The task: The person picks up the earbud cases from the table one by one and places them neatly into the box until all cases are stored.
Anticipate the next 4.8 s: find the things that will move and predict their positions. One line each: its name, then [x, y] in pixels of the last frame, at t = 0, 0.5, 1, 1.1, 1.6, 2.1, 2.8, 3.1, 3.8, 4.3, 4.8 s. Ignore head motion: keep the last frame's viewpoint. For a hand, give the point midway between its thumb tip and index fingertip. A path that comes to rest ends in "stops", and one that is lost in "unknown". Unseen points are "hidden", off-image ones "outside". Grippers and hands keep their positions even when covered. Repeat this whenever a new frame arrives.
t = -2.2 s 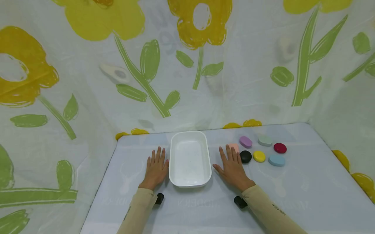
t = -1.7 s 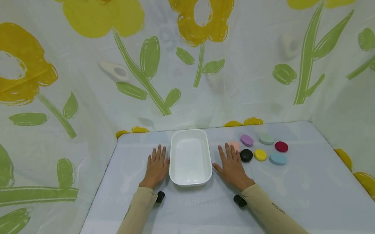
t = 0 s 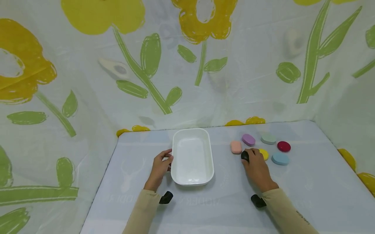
black earbud case: [246, 155] [243, 151] [223, 145] [218, 144] [198, 143] [191, 144] stops
pink earbud case: [236, 148] [236, 148] [236, 148] [236, 148] [236, 148] [236, 148] [236, 148] [235, 148] [235, 147] [228, 139] [212, 139]
white plastic box: [193, 157] [195, 156] [198, 157] [198, 157] [199, 158] stops
left hand: [172, 154] [174, 154] [177, 153] [177, 153] [178, 154] stops
right hand: [244, 156] [241, 151] [220, 145] [215, 144] [194, 143] [190, 142] [221, 140] [233, 146] [233, 147] [226, 139] [210, 139]

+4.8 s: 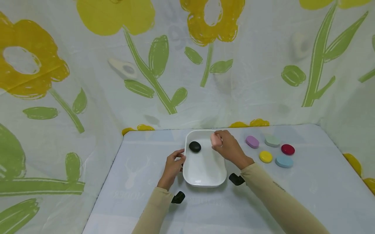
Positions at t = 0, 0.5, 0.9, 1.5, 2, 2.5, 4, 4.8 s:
pink earbud case: [216, 140] [209, 143] [208, 143] [211, 146] stops
yellow earbud case: [265, 157] [265, 157] [265, 157] [265, 157] [265, 157] [262, 155] [220, 149] [202, 153]
right hand: [214, 139] [207, 144] [205, 144] [223, 141] [252, 149] [257, 156] [217, 150] [199, 155]

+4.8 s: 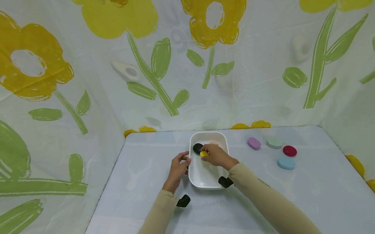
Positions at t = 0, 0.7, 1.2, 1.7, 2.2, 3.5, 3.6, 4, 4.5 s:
yellow earbud case: [204, 154] [204, 169] stops
light blue earbud case: [287, 163] [287, 163] [287, 163] [287, 163] [286, 161] [281, 163] [279, 164] [267, 158] [249, 151]
right hand: [201, 156] [219, 151] [255, 154] [279, 159] [289, 160] [281, 165] [279, 165] [267, 160] [248, 152]

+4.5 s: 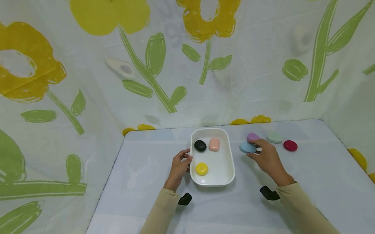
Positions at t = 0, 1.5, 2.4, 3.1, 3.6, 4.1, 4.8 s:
light blue earbud case: [248, 148] [206, 151] [203, 155] stops
right hand: [248, 148] [204, 154] [205, 154] [231, 141] [250, 138] stops

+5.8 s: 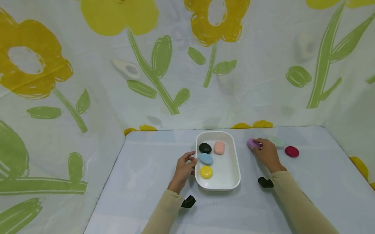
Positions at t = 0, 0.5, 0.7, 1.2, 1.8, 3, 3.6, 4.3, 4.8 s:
purple earbud case: [253, 144] [240, 140] [233, 141] [224, 150] [221, 155] [222, 159] stops
right hand: [253, 145] [240, 140] [232, 141] [222, 152] [219, 158] [252, 146] [283, 148] [290, 154] [287, 155]

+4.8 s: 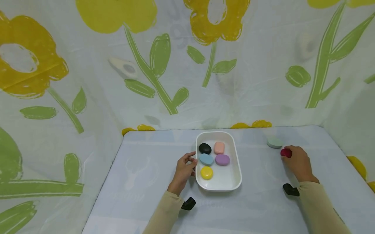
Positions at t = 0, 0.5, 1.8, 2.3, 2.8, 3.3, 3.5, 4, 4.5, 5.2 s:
red earbud case: [286, 153] [271, 150] [224, 165] [220, 172] stops
pale green earbud case: [274, 142] [274, 142] [274, 142] [274, 142] [274, 142] [274, 142] [274, 142] [275, 144] [275, 143] [264, 150]
right hand: [286, 154] [267, 151] [219, 169] [216, 173] [235, 154] [262, 144] [269, 144] [277, 144] [274, 145] [263, 150]

